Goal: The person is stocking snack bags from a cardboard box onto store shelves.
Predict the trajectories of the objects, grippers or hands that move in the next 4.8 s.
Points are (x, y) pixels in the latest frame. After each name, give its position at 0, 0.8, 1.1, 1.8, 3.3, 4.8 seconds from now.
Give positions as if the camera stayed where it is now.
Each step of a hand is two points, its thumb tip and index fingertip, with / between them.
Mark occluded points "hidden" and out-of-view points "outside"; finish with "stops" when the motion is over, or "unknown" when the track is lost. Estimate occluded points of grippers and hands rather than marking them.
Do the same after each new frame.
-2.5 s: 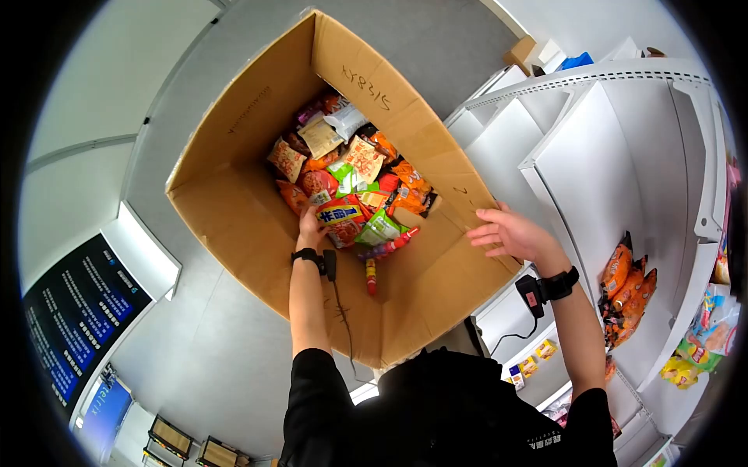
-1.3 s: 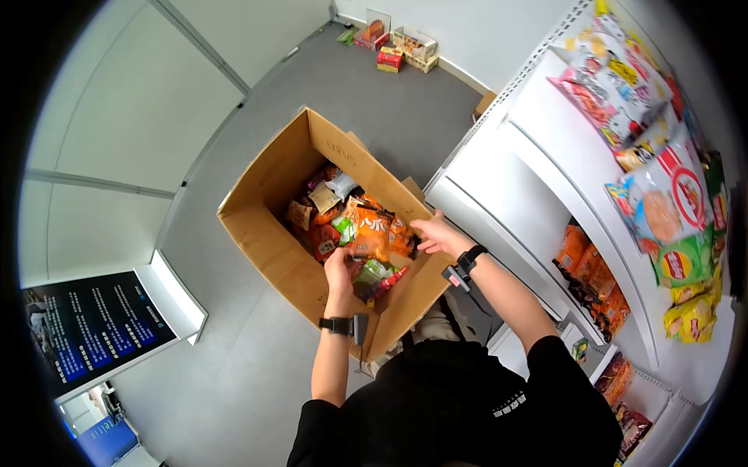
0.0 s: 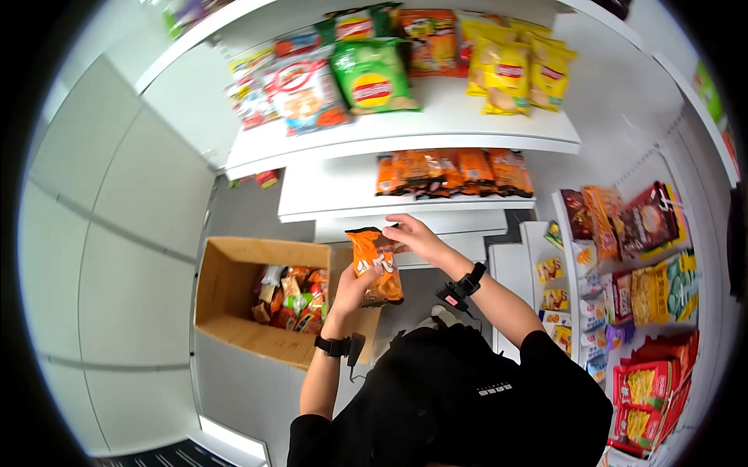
orange snack bag with black ends: (375, 265) (463, 184) (469, 168) (463, 168) hidden hidden
left hand: (379, 270)/(379, 259) (431, 219)/(442, 230) (418, 233)/(427, 239) (403, 241)/(413, 247) (267, 331)/(275, 329) (329, 293)/(332, 297)
right hand: (388, 231)/(386, 221) (479, 199)/(474, 204) (474, 162)/(469, 165) (478, 164)/(482, 168) (291, 249)/(301, 248) (293, 252)/(315, 245)

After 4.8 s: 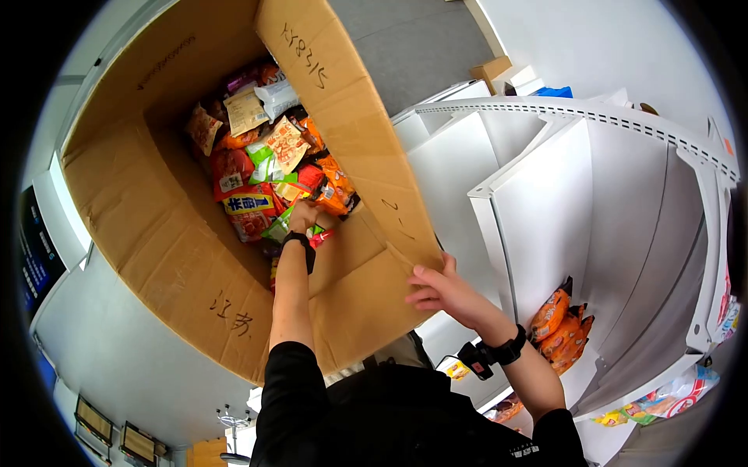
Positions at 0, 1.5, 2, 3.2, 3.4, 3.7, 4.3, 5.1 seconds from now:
orange snack bag with black ends: (334, 201) outside (458, 455) (552, 394) (554, 384) (554, 381) (553, 381) hidden
left hand: (320, 206)/(316, 206) outside/(370, 457) (455, 460)/(462, 436) (477, 443)/(476, 428) (468, 449)/(468, 434) (463, 445)/(462, 430) (461, 440)/(460, 427) (351, 431)/(354, 423)
right hand: (418, 268)/(434, 257) (439, 455)/(439, 440) (472, 450)/(471, 438) (547, 405)/(545, 399) (553, 396)/(549, 390) (553, 396)/(550, 386) (547, 399)/(546, 389) (495, 422)/(489, 403)

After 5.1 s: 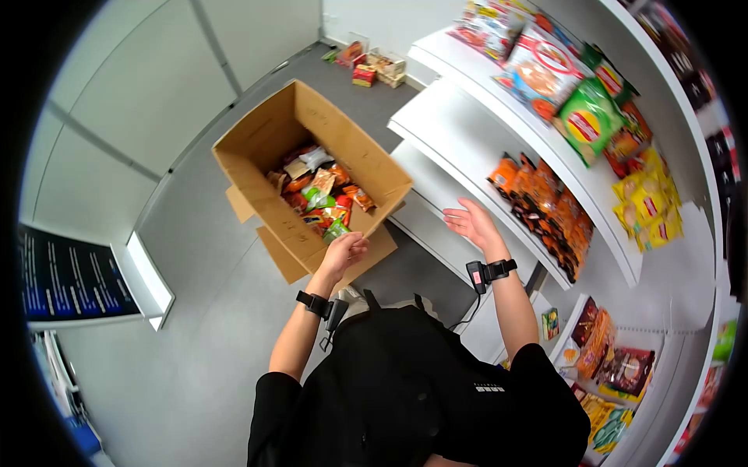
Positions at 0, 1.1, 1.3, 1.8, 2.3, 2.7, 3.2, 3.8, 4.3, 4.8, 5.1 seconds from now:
orange snack bag with black ends: (360, 198) (360, 198) (360, 198) (358, 198) (353, 195) (320, 155) (353, 160) (497, 182) (554, 209) (555, 207) hidden
left hand: (358, 234)/(362, 235) (337, 190)/(340, 196) (353, 194)/(355, 198) (367, 201)/(369, 206) (353, 200)/(354, 205) (316, 166)/(324, 168) (335, 179)/(345, 179) (443, 195)/(450, 195) (457, 195)/(461, 194) (432, 201)/(438, 200) (413, 202)/(420, 202)
right hand: (463, 200)/(457, 201) (367, 147)/(379, 164) (368, 150)/(380, 168) (369, 150)/(378, 167) (372, 149)/(384, 167) (370, 152)/(381, 161) (380, 181)/(370, 186) (504, 216)/(500, 212) (566, 211)/(561, 212) (568, 215)/(564, 218) (561, 228)/(557, 227)

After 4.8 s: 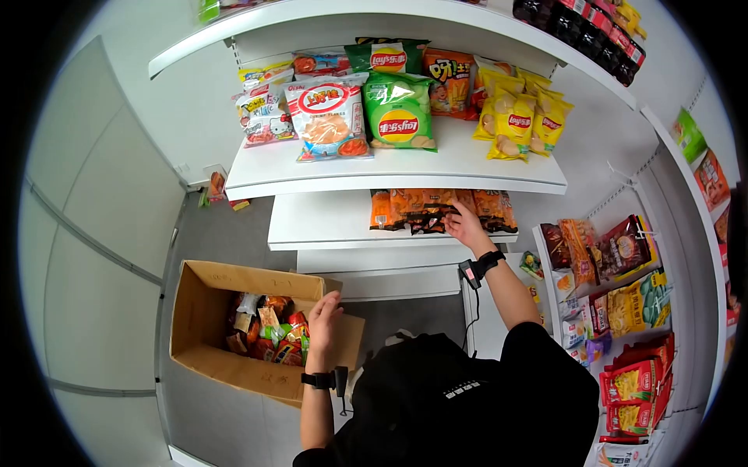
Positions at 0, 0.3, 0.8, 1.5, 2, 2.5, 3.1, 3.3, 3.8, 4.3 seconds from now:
orange snack bag with black ends: (252, 333) (252, 333) (252, 333) (252, 333) (252, 333) (254, 331) (262, 321) (266, 328) (314, 329) (435, 302)
left hand: (331, 301)/(337, 293) (319, 312)/(326, 305) (288, 354)/(295, 348) (254, 337)/(259, 335) (245, 317)/(247, 321) (250, 325)/(253, 324) (257, 330)/(256, 331) (258, 346)/(258, 346) (281, 347)/(283, 349) (424, 324)/(421, 306)
right hand: (454, 201)/(454, 204) (456, 217)/(454, 218) (334, 269)/(335, 270) (249, 276)/(264, 271) (248, 277)/(265, 276) (255, 272)/(266, 273) (274, 287)/(272, 269) (288, 321)/(267, 296) (322, 339)/(311, 308) (452, 296)/(451, 282)

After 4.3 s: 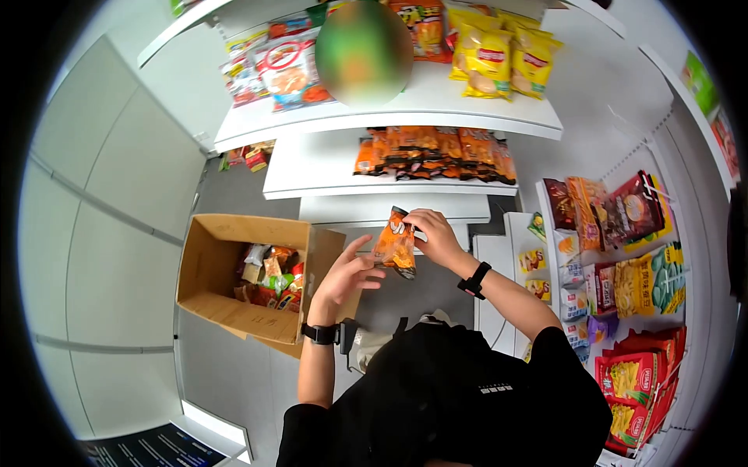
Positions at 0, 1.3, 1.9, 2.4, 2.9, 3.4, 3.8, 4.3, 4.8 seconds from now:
orange snack bag with black ends: (397, 243) (374, 247) (396, 224) (466, 159) (459, 146) (459, 149) hidden hidden hidden
left hand: (370, 260)/(375, 244) (362, 262)/(368, 248) (394, 224)/(398, 221) (431, 195)/(427, 191) (385, 225)/(383, 220) (331, 274)/(338, 265) (273, 315)/(283, 312) (252, 304)/(261, 303) (269, 273)/(277, 273)
right hand: (414, 237)/(408, 220) (394, 208)/(390, 222) (413, 239)/(413, 241) (474, 172)/(469, 170) (466, 132)/(470, 139) (469, 170)/(475, 173) (344, 233)/(350, 232) (269, 230)/(288, 220) (257, 236)/(273, 218)

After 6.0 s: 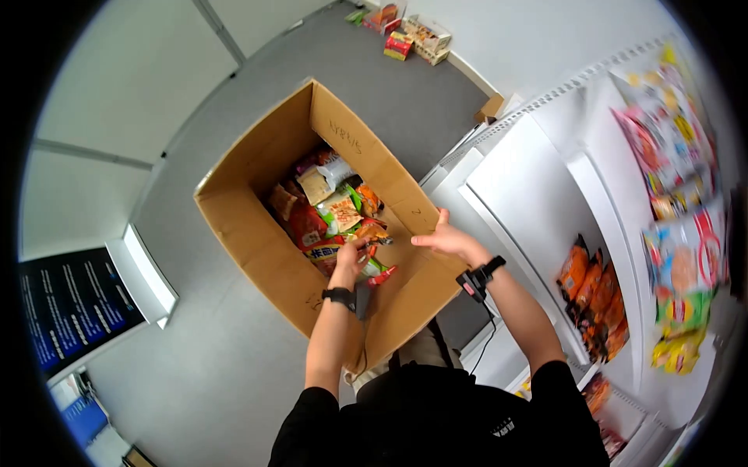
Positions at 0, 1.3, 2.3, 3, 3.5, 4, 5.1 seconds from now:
orange snack bag with black ends: (369, 235) (610, 375) (613, 351) hidden hidden hidden hidden
left hand: (362, 241)/(367, 237) (513, 419)/(517, 415) (515, 419)/(518, 412) (472, 407)/(476, 401) (303, 344)/(301, 323) (303, 319)/(315, 312) (305, 319)/(316, 316)
right hand: (416, 237)/(439, 207) (600, 390)/(599, 379) (621, 357)/(614, 357) (559, 378)/(554, 372) (421, 355)/(411, 346) (401, 336)/(396, 330) (406, 332)/(396, 323)

